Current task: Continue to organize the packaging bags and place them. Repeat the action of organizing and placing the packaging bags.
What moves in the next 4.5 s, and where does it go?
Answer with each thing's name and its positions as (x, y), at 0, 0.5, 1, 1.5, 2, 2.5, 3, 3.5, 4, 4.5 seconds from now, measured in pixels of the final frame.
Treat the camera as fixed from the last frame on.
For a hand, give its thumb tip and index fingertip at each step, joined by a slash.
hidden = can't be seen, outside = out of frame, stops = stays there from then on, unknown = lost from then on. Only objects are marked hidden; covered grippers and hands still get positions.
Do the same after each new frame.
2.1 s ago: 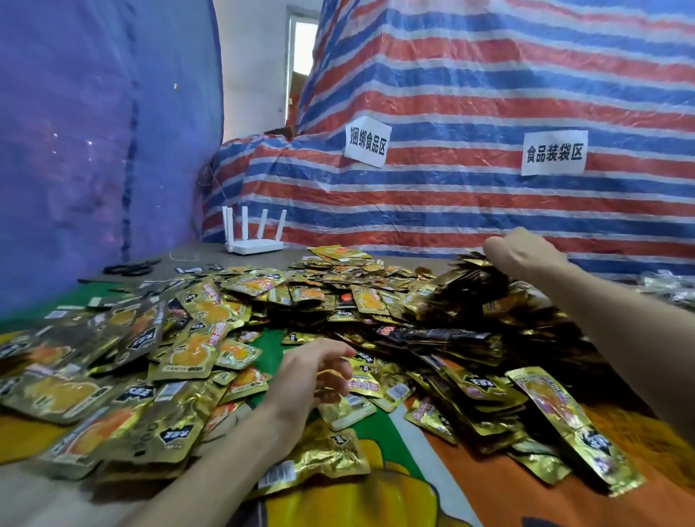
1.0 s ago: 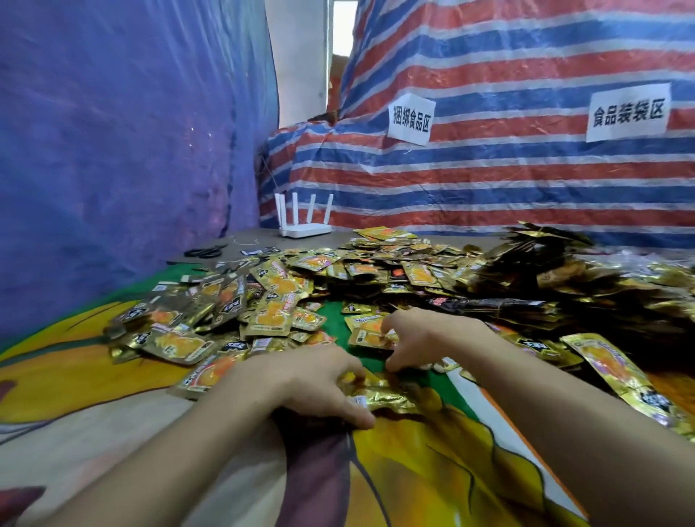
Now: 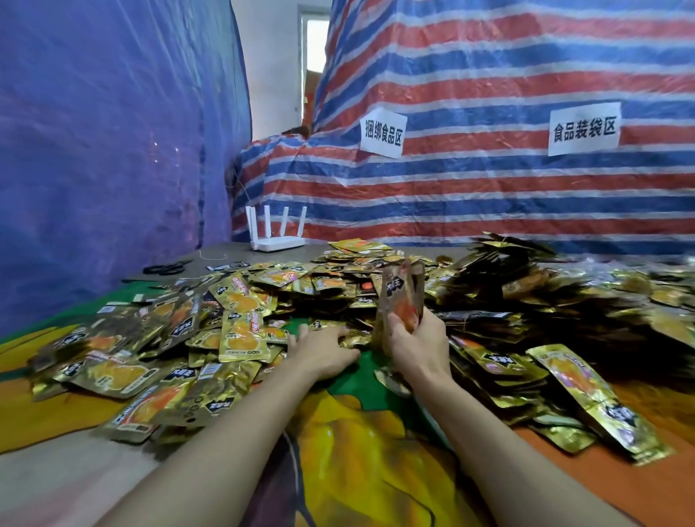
stack of gold snack packets: (400, 304) (399, 305) (356, 327) (358, 340) (359, 347) (372, 358) (369, 360) stops
left hand: (354, 352)/(343, 328) (337, 335)/(307, 335) (371, 329)/(355, 314) (395, 348)/(330, 280) (391, 340)/(356, 275) (401, 365)/(393, 286) (394, 361)/(394, 288) stops
right hand: (393, 311)/(389, 317) (387, 305)/(386, 311) (366, 314)/(335, 321) (385, 308)/(355, 314) (384, 299)/(368, 340) (510, 324)/(519, 322) outside outside outside (683, 346)/outside

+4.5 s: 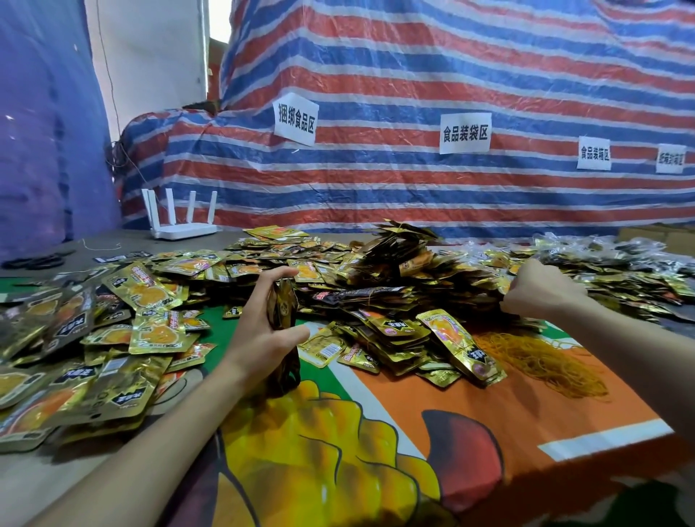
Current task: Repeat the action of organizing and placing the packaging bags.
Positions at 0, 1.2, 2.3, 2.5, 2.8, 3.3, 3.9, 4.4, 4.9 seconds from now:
stack of gold snack packets: (282, 334) (253, 323) (247, 307) (251, 309) (248, 311) (260, 313) (287, 323) (316, 322) (316, 322)
yellow rubber band: hidden (294, 302) (256, 304) (256, 309) (255, 310) (279, 311) hidden hidden hidden
left hand: (307, 331)/(302, 272) (271, 314)/(279, 308) (240, 282)/(255, 289) (245, 286)/(269, 294) (242, 286)/(262, 298) (277, 283)/(269, 295) (258, 294)/(247, 293) (236, 305)/(228, 292) (111, 335)/(85, 327)
right hand: (512, 302)/(520, 301) (315, 294)/(312, 297) (243, 333)/(254, 288) (248, 335)/(259, 290) (238, 335)/(250, 307) (266, 335)/(281, 317) (295, 339)/(319, 316) (228, 327)/(252, 328) (149, 322)/(188, 313)

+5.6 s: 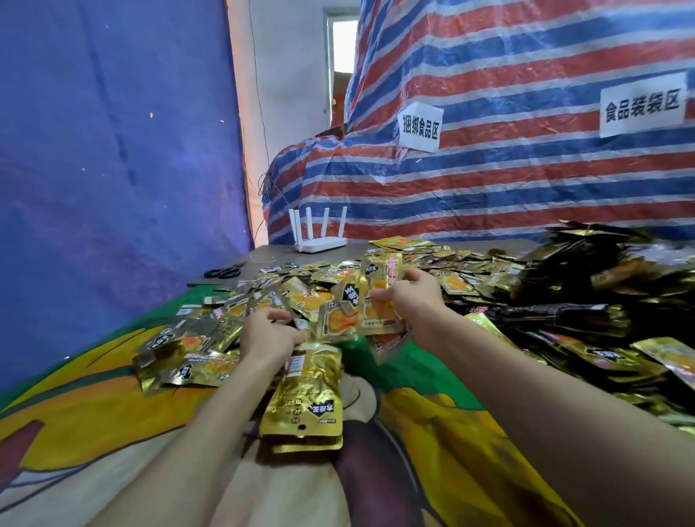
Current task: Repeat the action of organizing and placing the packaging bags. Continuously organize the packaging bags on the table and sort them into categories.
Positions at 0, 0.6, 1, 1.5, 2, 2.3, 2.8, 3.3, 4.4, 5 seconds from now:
stack of gold snack packets: (375, 302) (423, 302) (440, 316) (434, 331) (415, 329) (431, 330) (430, 325) (456, 338) (422, 354) (402, 358)
yellow rubber band: hidden hidden hidden hidden hidden hidden hidden hidden (577, 317) (448, 321)
left hand: (302, 334)/(289, 317) (406, 261)/(388, 274) (433, 331)/(420, 314) (386, 350)/(396, 320) (397, 310)/(394, 310) (437, 317)/(421, 311) (450, 338)/(444, 318) (462, 367)/(479, 301) (439, 346)/(444, 309) (422, 349)/(414, 330)
right hand: (372, 296)/(380, 280) (426, 302)/(425, 291) (454, 295)/(448, 293) (448, 311)/(442, 300) (420, 330)/(414, 314) (436, 343)/(421, 317) (440, 301)/(403, 302) (580, 335)/(566, 320) (585, 301)/(591, 306) (450, 333)/(450, 339)

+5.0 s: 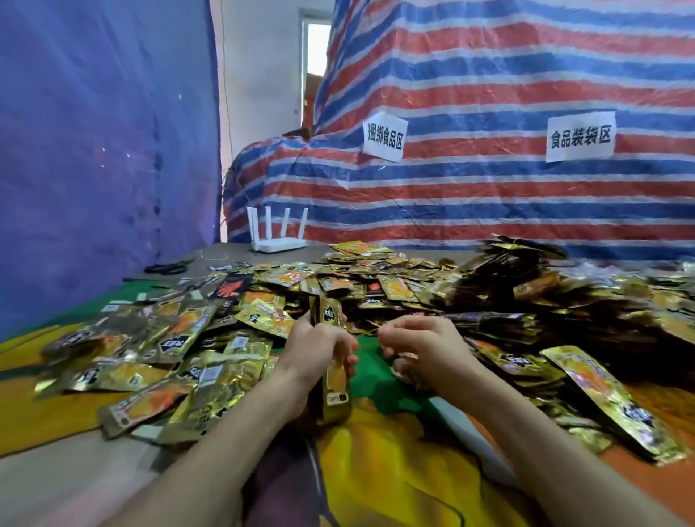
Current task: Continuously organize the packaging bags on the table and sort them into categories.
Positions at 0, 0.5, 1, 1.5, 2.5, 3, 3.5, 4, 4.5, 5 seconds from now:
stack of gold snack packets: (329, 361) (334, 355) (312, 329) (339, 321) (376, 320) (423, 328) (457, 336) stops
stack of gold snack packets: hidden hidden hidden hidden hidden hidden (337, 284) (339, 287) (337, 265) (370, 301)
yellow rubber band: (376, 325) (390, 322) (369, 327) (338, 322) (378, 325) hidden hidden hidden hidden hidden
left hand: (348, 352)/(346, 334) (352, 342)/(369, 318) (320, 305)/(308, 300) (297, 270)/(326, 281) (352, 290)/(339, 287) (353, 328)/(356, 331) (290, 310)/(304, 303) (281, 329)/(286, 304) (271, 311)/(284, 297) (282, 336)/(291, 306)
right hand: (377, 337)/(376, 343) (425, 303)/(419, 313) (358, 333)/(360, 302) (321, 352)/(329, 310) (362, 353)/(384, 315) (418, 335)/(422, 320) (358, 313)/(355, 283) (357, 297)/(346, 288) (348, 265)/(346, 267) (377, 295)/(375, 285)

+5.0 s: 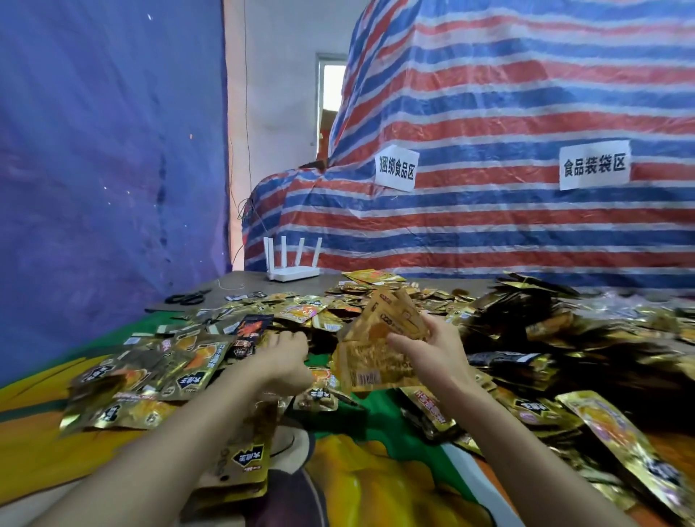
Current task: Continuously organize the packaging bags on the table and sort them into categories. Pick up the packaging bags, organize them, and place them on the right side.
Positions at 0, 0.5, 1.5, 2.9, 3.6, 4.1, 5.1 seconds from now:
stack of gold snack packets: (380, 342) (369, 373) (370, 414) (355, 360) (368, 398) (381, 400) (379, 413)
left hand: (294, 375)/(303, 344) (376, 362)/(363, 342) (390, 418)/(382, 380) (378, 387)/(382, 349) (392, 403)/(397, 355) (398, 412)/(406, 378) (401, 415)/(407, 378)
right hand: (388, 336)/(385, 326) (379, 355)/(398, 331) (370, 370)/(379, 333) (377, 315)/(363, 339) (394, 366)/(393, 359) outside outside

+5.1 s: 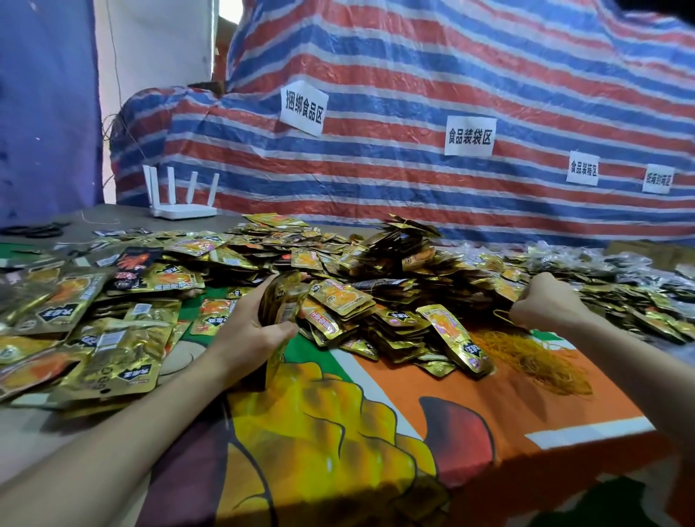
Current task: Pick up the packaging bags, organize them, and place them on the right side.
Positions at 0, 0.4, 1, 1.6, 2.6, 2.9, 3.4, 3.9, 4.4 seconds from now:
stack of gold snack packets: (280, 324) (270, 320) (256, 315) (257, 314) (246, 308) (236, 304) (255, 314) (240, 301) (233, 282)
yellow rubber band: (504, 317) (343, 284) (289, 291) (292, 289) (291, 294) (290, 281) (298, 275) (308, 272) (247, 293)
left hand: (300, 324)/(306, 295) (291, 316)/(302, 295) (271, 305)/(282, 310) (273, 302)/(287, 290) (262, 291)/(291, 265) (248, 285)/(274, 256) (273, 298)/(299, 282) (251, 287)/(273, 278) (237, 258)/(242, 268)
right hand: (528, 317)/(530, 320) (345, 285)/(347, 287) (293, 293)/(290, 297) (291, 291)/(293, 294) (296, 299)/(291, 300) (317, 271)/(311, 274) (321, 269)/(327, 260) (316, 271)/(307, 248) (229, 319)/(243, 265)

